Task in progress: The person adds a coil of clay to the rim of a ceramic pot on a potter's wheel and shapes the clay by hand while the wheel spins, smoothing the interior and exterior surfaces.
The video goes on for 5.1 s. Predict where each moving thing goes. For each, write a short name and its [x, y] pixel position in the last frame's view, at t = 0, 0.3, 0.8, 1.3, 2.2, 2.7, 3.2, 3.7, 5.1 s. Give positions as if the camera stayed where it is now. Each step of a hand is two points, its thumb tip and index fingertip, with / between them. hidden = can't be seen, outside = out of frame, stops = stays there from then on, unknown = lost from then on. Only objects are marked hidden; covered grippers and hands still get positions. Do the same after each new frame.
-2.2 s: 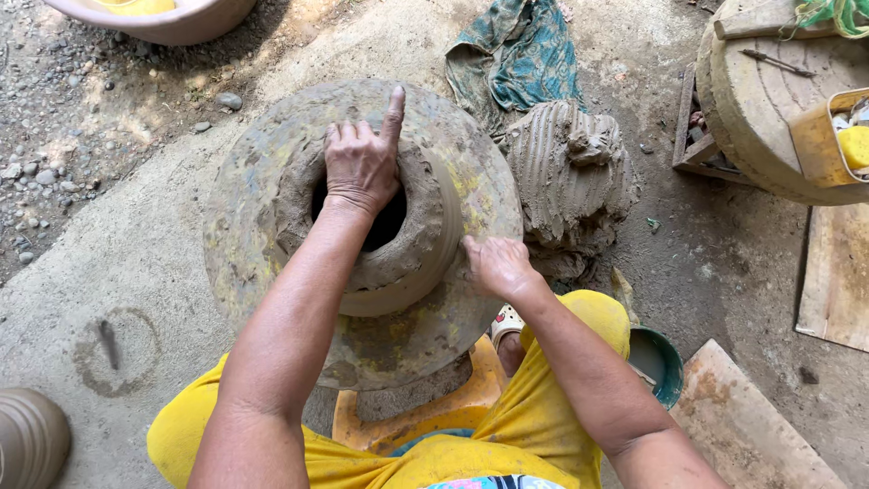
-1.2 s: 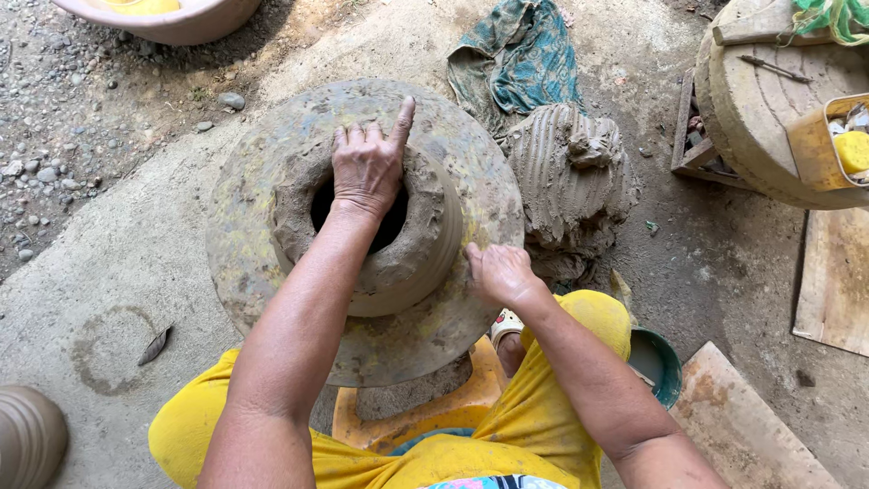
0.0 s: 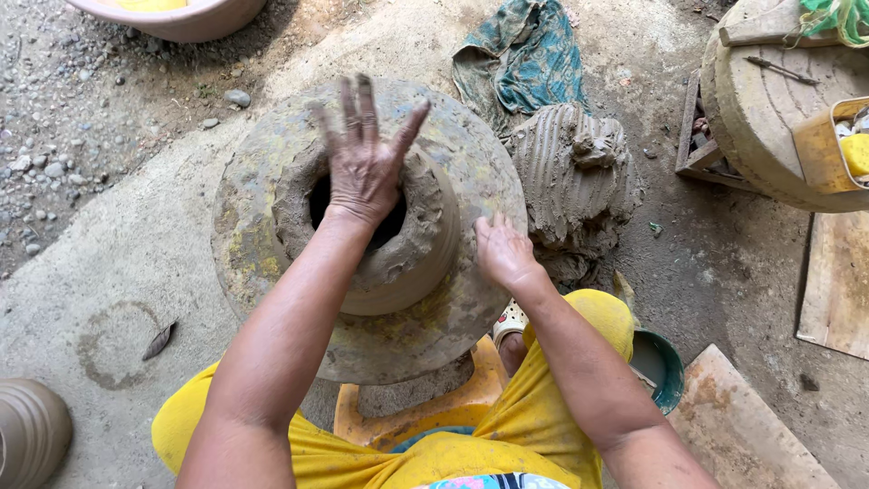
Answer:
round potter's wheel: [369, 232] [367, 229] [369, 229] [368, 227] [370, 228] [369, 229] [370, 229] [364, 232] [389, 275]
wet clay pot: [367, 217] [362, 215] [363, 215] [356, 215] [358, 214] [357, 211] [360, 210] [355, 211] [387, 240]
left hand: [376, 148]/[412, 94] [375, 168]/[390, 88] [377, 139]/[413, 100] [369, 151]/[384, 88] [371, 136]/[396, 92] [361, 141]/[392, 84] [382, 130]/[411, 90] [361, 157]/[407, 94] [491, 400]/[470, 297]
right hand: [486, 236]/[485, 218] [485, 246]/[486, 240] [491, 239]/[488, 228] [485, 241]/[491, 225] [493, 230]/[490, 212] [481, 262]/[478, 254] [482, 243]/[485, 223] [477, 248]/[481, 225] [520, 286]/[520, 302]

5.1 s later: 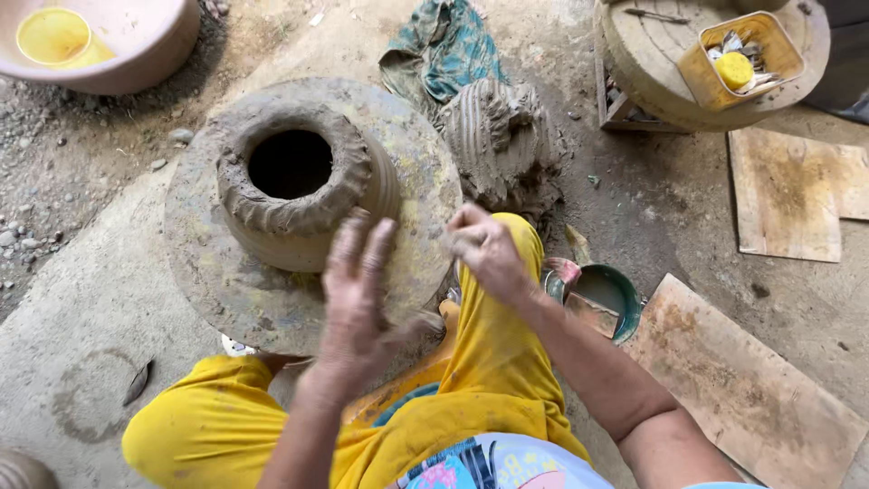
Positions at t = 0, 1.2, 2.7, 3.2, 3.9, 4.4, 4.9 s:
round potter's wheel: [312, 217] [323, 229] [316, 224] [324, 230] stops
wet clay pot: [304, 186] [316, 199] [317, 209] [317, 204] [310, 200] [306, 201] [302, 205]
left hand: [431, 324]/[386, 223] [239, 308]/[223, 304] [389, 383]/[389, 386] [247, 332]/[226, 341] [256, 339]/[230, 352] [266, 332]/[246, 365] [292, 369]/[274, 373]
right hand: [452, 233]/[455, 247] [373, 155]/[375, 147] [368, 158]/[367, 149] [368, 151]/[367, 143] [368, 155]/[369, 146] [369, 158]/[369, 148] [381, 175]/[377, 171]

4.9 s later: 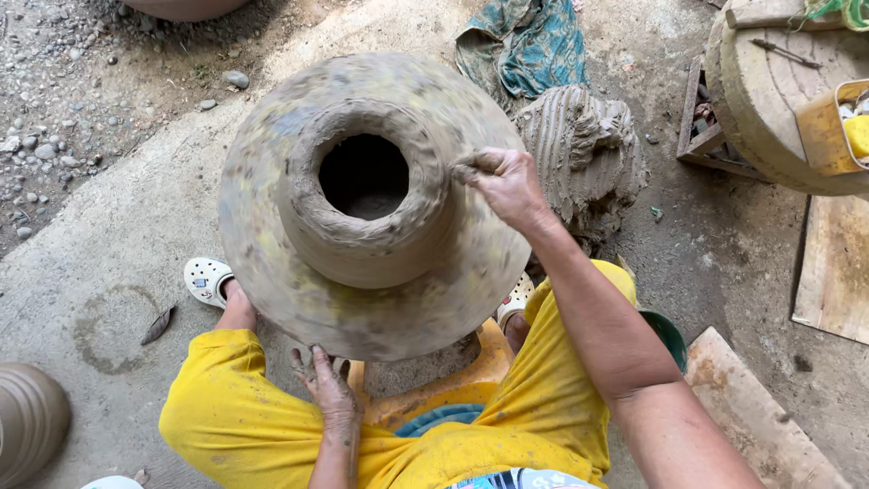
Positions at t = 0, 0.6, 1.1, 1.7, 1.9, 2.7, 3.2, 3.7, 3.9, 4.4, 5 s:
round potter's wheel: [376, 209] [376, 198] [376, 198] [376, 198] [376, 198] [400, 203] [371, 208] [370, 208] [374, 205] [365, 203] [372, 207]
wet clay pot: [371, 192] [390, 184] [390, 184] [390, 184] [390, 184] [404, 185] [384, 183] [371, 180] [373, 182] [377, 188] [385, 183]
left hand: [316, 349]/[295, 346] [295, 350]/[251, 343] [295, 353]/[261, 340] [314, 362]/[303, 347] [341, 359]/[330, 344] [320, 302]/[306, 308] [443, 383]/[437, 356] [446, 384]/[436, 355] [446, 386]/[433, 356] [275, 269]/[250, 262] [236, 257]/[218, 262]
right hand: [457, 173]/[453, 167] [866, 93]/outside [647, 289]/[661, 289] [605, 340]/[606, 339] [607, 344]/[606, 344] [398, 266]/[369, 215] [393, 137]/[373, 65] [399, 138]/[400, 73] [398, 139]/[398, 72] [404, 144]/[399, 76] [417, 132]/[403, 62]

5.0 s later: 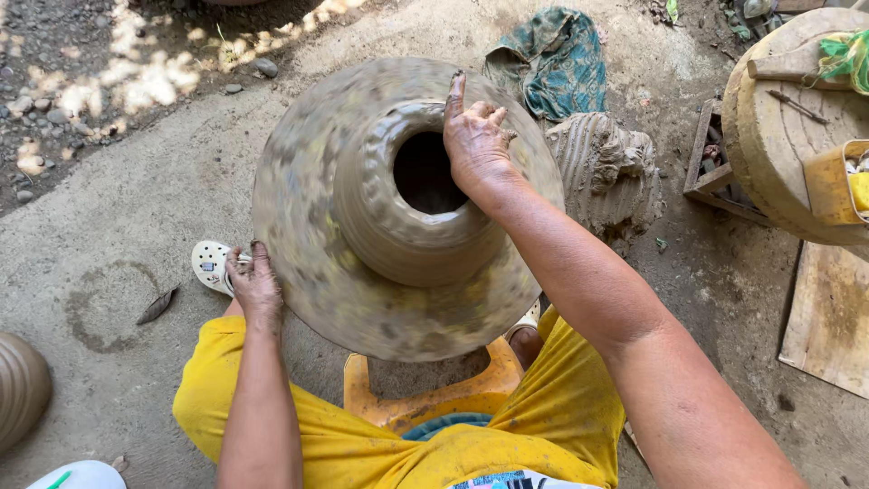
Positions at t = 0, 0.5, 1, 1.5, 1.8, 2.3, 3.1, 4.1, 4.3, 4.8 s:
left hand: [263, 246]/[240, 248] [284, 263]/[254, 263] [477, 380]/[465, 378] [470, 403]/[460, 373] [469, 408]/[458, 377] [317, 286]/[308, 289] [309, 300]/[298, 290] [346, 327]/[331, 317] [318, 301]/[287, 299] [376, 331]/[345, 330]
right hand: [467, 143]/[466, 72] [462, 146]/[465, 73] [459, 147]/[457, 78] [476, 134]/[461, 74] [471, 129]/[456, 66] [462, 130]/[445, 65] [466, 137]/[442, 73] [456, 130]/[422, 65] stops

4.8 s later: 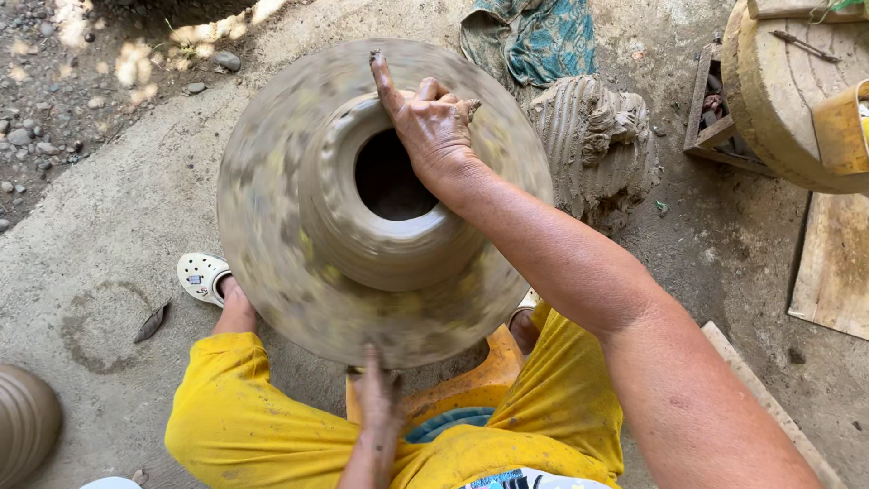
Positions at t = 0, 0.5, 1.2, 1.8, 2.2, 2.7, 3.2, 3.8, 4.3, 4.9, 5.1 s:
muddy pink cloth strip: hidden hidden hidden hidden [618, 304] [618, 304] [618, 304] [589, 290] [660, 288] hidden hidden
left hand: [367, 337]/[339, 336] [285, 294]/[259, 285] unknown
right hand: [427, 118]/[380, 56] [425, 112]/[377, 50] [428, 122]/[388, 61] [425, 120]/[398, 54] [594, 154]/[600, 141] [608, 333]/[606, 318] [594, 363]/[620, 351] [591, 297]/[596, 285] [651, 316]/[656, 305] [593, 344]/[577, 334] [579, 336]/[571, 331]

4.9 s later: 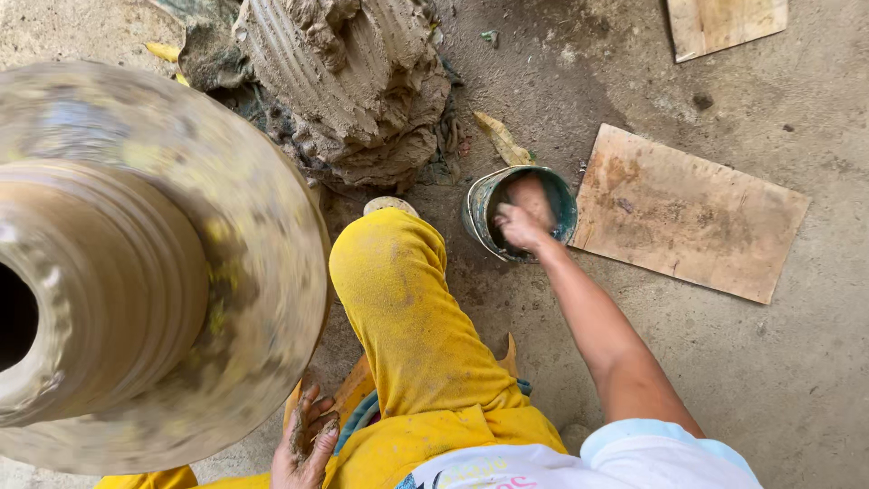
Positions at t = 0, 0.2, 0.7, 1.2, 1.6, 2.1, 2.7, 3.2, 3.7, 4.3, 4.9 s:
muddy pink cloth strip: hidden hidden hidden hidden hidden hidden hidden [558, 232] [533, 205] [648, 222] [674, 184]
left hand: [334, 429]/[312, 391] [335, 431]/[312, 395] [334, 432]/[311, 396] [337, 433]/[314, 398] [338, 433]/[315, 398] [342, 431]/[319, 394] [340, 429]/[318, 392] [299, 420]/[273, 375] [376, 339]/[374, 288] [636, 229]/[646, 213] [671, 188]/[671, 172]
right hand: [505, 221]/[485, 221] [495, 216]/[485, 216] [499, 215]/[494, 209] [506, 188]/[506, 197] [498, 203]/[499, 198] [502, 220]/[500, 215] [492, 206]/[491, 207] [615, 178]/[606, 179] [539, 212]/[537, 180] [563, 242]/[559, 238] [524, 224]/[520, 210]

